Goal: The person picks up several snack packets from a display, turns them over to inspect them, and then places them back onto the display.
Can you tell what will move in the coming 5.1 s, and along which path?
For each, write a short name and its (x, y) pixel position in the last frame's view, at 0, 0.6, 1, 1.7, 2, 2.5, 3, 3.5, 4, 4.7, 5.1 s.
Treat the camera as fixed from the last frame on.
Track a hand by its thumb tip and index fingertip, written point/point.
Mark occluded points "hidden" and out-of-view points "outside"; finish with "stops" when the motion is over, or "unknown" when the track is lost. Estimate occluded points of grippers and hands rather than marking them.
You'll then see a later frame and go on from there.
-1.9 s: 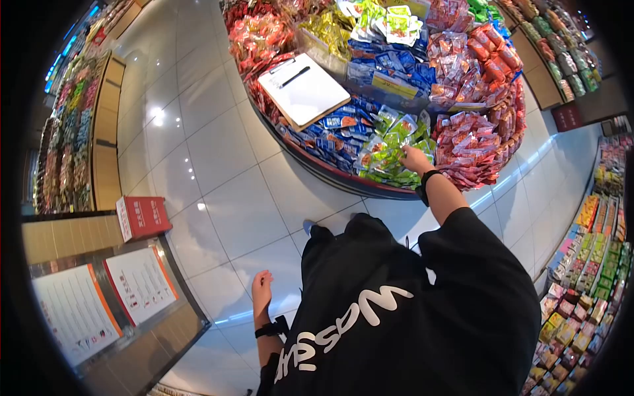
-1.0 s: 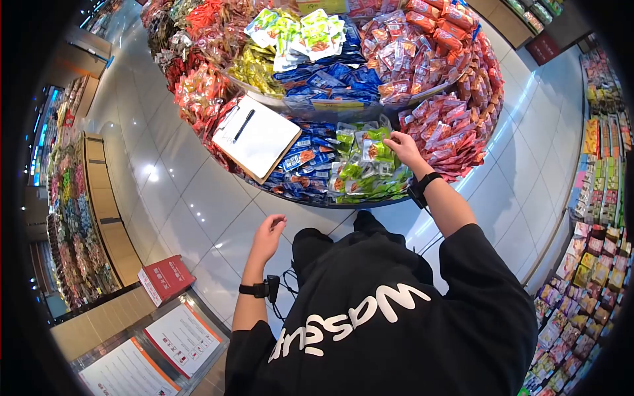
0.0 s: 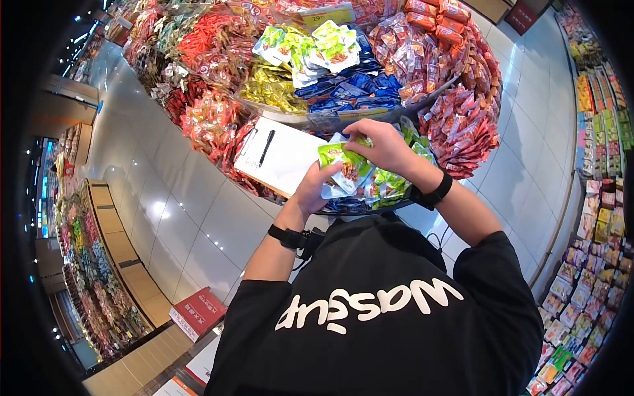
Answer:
bunch of green snack packets: (346, 165) (379, 145) (424, 163) (448, 171) (462, 165) (460, 171) (442, 179) (349, 163) (266, 169) (245, 159) (282, 165)
left hand: (338, 163)/(350, 152) (336, 140)/(364, 132) (378, 159)/(402, 138) (412, 178)/(428, 158) (408, 177)/(437, 163) (422, 191)/(412, 160) (426, 205)/(395, 162) (354, 176)/(346, 148) (242, 173)/(272, 146) (241, 184)/(256, 142) (286, 199)/(276, 139)
right hand: (349, 148)/(348, 132) (419, 120)/(415, 106) (460, 140)/(452, 121) (471, 154)/(464, 143) (487, 146)/(480, 130) (498, 148)/(491, 132) (461, 157)/(454, 142) (360, 149)/(356, 131) (277, 151)/(279, 131) (292, 115)/(283, 111) (316, 103)/(304, 107)

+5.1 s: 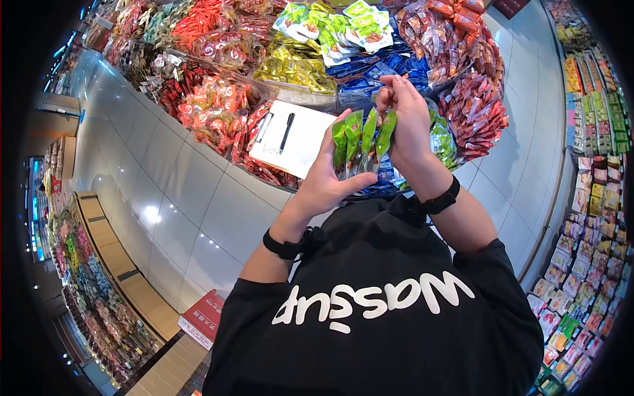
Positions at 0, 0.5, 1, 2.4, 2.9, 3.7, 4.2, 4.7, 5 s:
bunch of green snack packets: (362, 142) (343, 141) (338, 140) (462, 148) (500, 163) (450, 157) (394, 38) (344, 19) (348, 20)
left hand: (377, 179)/(350, 114) (322, 159)/(352, 127) (359, 170)/(341, 122) (467, 161)/(464, 136) (524, 185)/(502, 150) (433, 134)/(442, 149) (327, 134)/(348, 142) (269, 153)/(290, 152) (271, 149)/(290, 147)
right hand: (398, 77)/(383, 80) (395, 81)/(383, 81) (361, 116)/(385, 130) (490, 129)/(488, 138) (520, 165)/(513, 132) (471, 170)/(456, 139) (398, 40)/(399, 30) (336, 10)/outside (339, 13)/outside

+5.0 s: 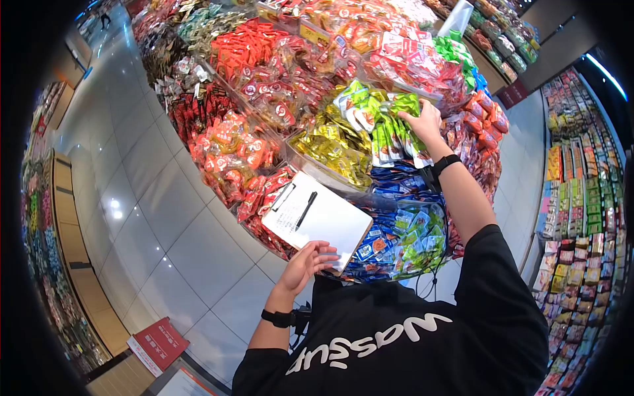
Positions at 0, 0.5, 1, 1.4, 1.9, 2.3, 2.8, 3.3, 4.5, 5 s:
bunch of green snack packets: hidden hidden (431, 254) (431, 254) (438, 256) (441, 249) (435, 252) (458, 247) (455, 279) (418, 284)
left hand: (312, 243)/(329, 245) (334, 248)/(338, 249) (360, 252)/(356, 264) (381, 269)/(385, 275) (417, 287)/(420, 290) (425, 293)/(427, 294) (424, 297)/(425, 299) (428, 292)/(428, 293) (429, 281)/(434, 268) (391, 274)/(393, 255)
right hand: (400, 113)/(421, 100) (485, 164)/(481, 170) (446, 262)/(446, 252) (433, 268)/(427, 253) (441, 262)/(440, 251) (442, 255)/(443, 243) (437, 258)/(436, 245) (458, 253)/(456, 244) (462, 279)/(455, 264) (432, 287)/(425, 269)

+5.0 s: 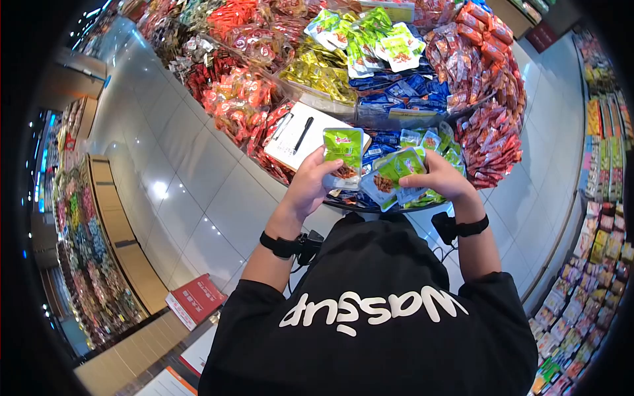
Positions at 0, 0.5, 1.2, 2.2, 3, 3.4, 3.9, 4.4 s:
bunch of green snack packets: (372, 170) (373, 169) (419, 168) (526, 193) (523, 183) (523, 188) (525, 202) (526, 196)
left hand: (341, 160)/(350, 144) (335, 148)/(355, 143) (385, 153)/(398, 142) (512, 198)/(507, 171) (508, 190)/(503, 164) (507, 194)/(498, 167) (507, 209)/(500, 179) (513, 193)/(504, 168)
right hand: (401, 182)/(394, 162) (394, 176)/(392, 155) (431, 176)/(428, 153) (531, 192)/(519, 176) (534, 182)/(524, 159) (534, 187)/(527, 174) (537, 193)/(529, 181) (538, 188)/(530, 178)

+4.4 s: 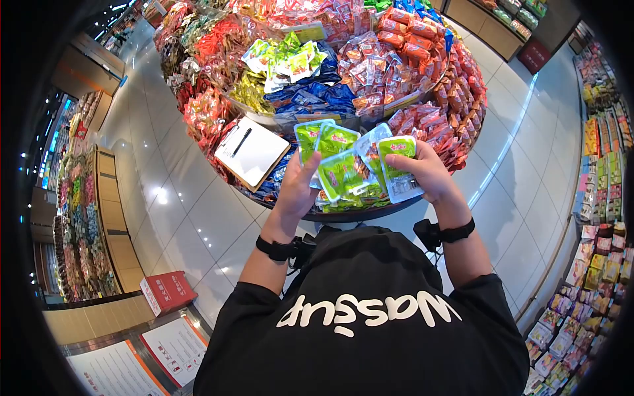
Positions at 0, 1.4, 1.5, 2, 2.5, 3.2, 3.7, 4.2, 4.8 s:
bunch of green snack packets: (355, 162) (362, 169) (363, 170) (359, 166) (364, 178) (363, 177) (361, 166) (355, 175) (354, 179)
left hand: (317, 154)/(327, 136) (321, 162)/(339, 151) (327, 165)/(344, 155) (325, 166)/(337, 149) (335, 156)/(362, 160) (345, 163)/(362, 155) (343, 169)/(349, 147) (352, 174)/(351, 152) (338, 178)/(345, 157)
right hand: (390, 157)/(384, 149) (382, 166)/(376, 157) (379, 169)/(374, 159) (387, 161)/(380, 153) (379, 165)/(370, 145) (371, 154)/(367, 147) (381, 137)/(373, 127) (369, 144)/(372, 130) (366, 171)/(373, 143)

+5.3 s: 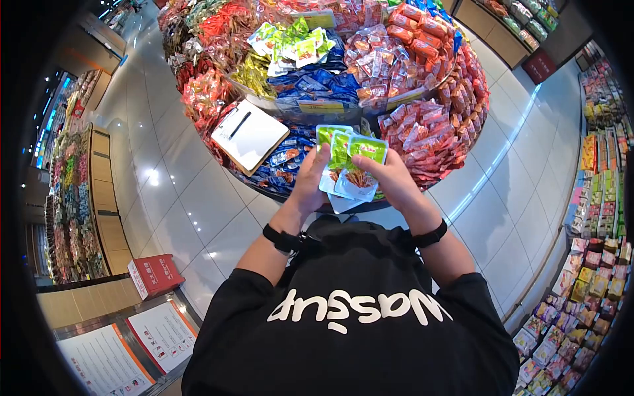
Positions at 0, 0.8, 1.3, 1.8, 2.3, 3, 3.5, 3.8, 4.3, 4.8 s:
bunch of green snack packets: (350, 166) (301, 142) (303, 31) (297, 35) (294, 35) (292, 42) stops
green snack packet: hidden hidden hidden hidden hidden (328, 135) (328, 135) (334, 133) (335, 137) (345, 130)
left hand: (322, 143)/(344, 143) (276, 126)/(284, 128) (228, 113)/(238, 111) (216, 120)/(222, 119) (218, 122)/(223, 121) (240, 133)/(246, 134) (246, 146)/(249, 146) (253, 159)/(256, 158) (270, 180)/(272, 178) (274, 162)/(277, 159)
right hand: (355, 161)/(352, 146) (285, 126)/(294, 118) (283, 30)/(304, 8) (289, 30)/(296, 4) (288, 32)/(296, 6) (352, 89)/(362, 84) (339, 140)/(360, 132) (331, 139)/(352, 130) (332, 142)/(348, 137) (347, 138)/(349, 136)

